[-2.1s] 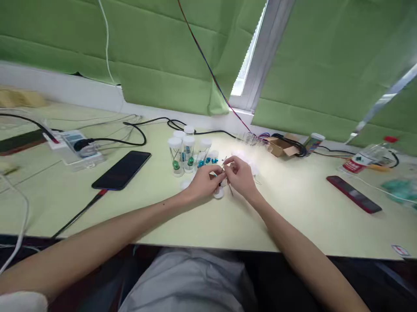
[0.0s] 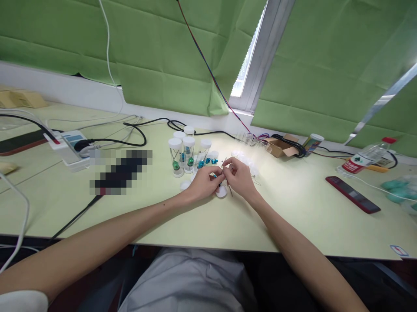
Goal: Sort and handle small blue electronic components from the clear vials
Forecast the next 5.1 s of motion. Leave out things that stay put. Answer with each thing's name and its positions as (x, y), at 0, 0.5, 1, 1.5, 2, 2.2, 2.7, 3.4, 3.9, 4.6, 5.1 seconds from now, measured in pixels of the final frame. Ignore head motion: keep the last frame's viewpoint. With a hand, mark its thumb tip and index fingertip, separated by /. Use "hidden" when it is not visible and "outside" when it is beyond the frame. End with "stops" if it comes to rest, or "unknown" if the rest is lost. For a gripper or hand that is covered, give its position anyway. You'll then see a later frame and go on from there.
right hand: (226, 169)/(223, 169) (226, 170)/(223, 169) (227, 170)/(222, 169) (227, 171)/(222, 170) (227, 171)/(222, 170) (227, 171)/(222, 170) (227, 171)/(222, 170) (227, 171)/(221, 172) (225, 167)/(222, 168) (229, 155)/(225, 163) (230, 154)/(229, 164)

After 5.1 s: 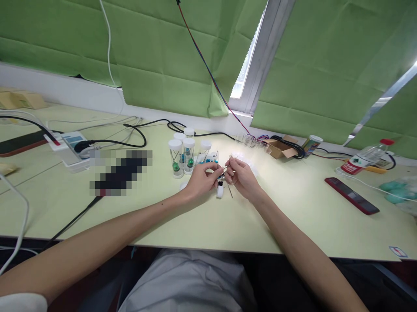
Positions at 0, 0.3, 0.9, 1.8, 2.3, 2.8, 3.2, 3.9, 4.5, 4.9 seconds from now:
left hand: (227, 168)/(222, 177) (227, 168)/(222, 176) (224, 165)/(220, 174) (224, 164)/(220, 174) (226, 165)/(221, 174) (226, 164)/(222, 174) (225, 164)/(221, 174) (223, 160)/(219, 172) stops

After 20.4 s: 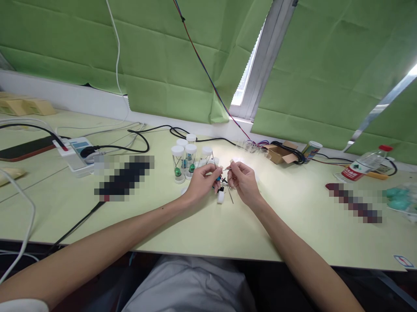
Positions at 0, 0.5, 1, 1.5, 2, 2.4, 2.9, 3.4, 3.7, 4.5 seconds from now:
right hand: (232, 161)/(230, 170) (231, 161)/(230, 174) (229, 161)/(229, 175) (227, 163)/(227, 177) (227, 164)/(227, 177) (227, 163)/(227, 178) (227, 164)/(227, 178) (226, 164)/(228, 181) (225, 165)/(229, 183) (229, 164)/(228, 174)

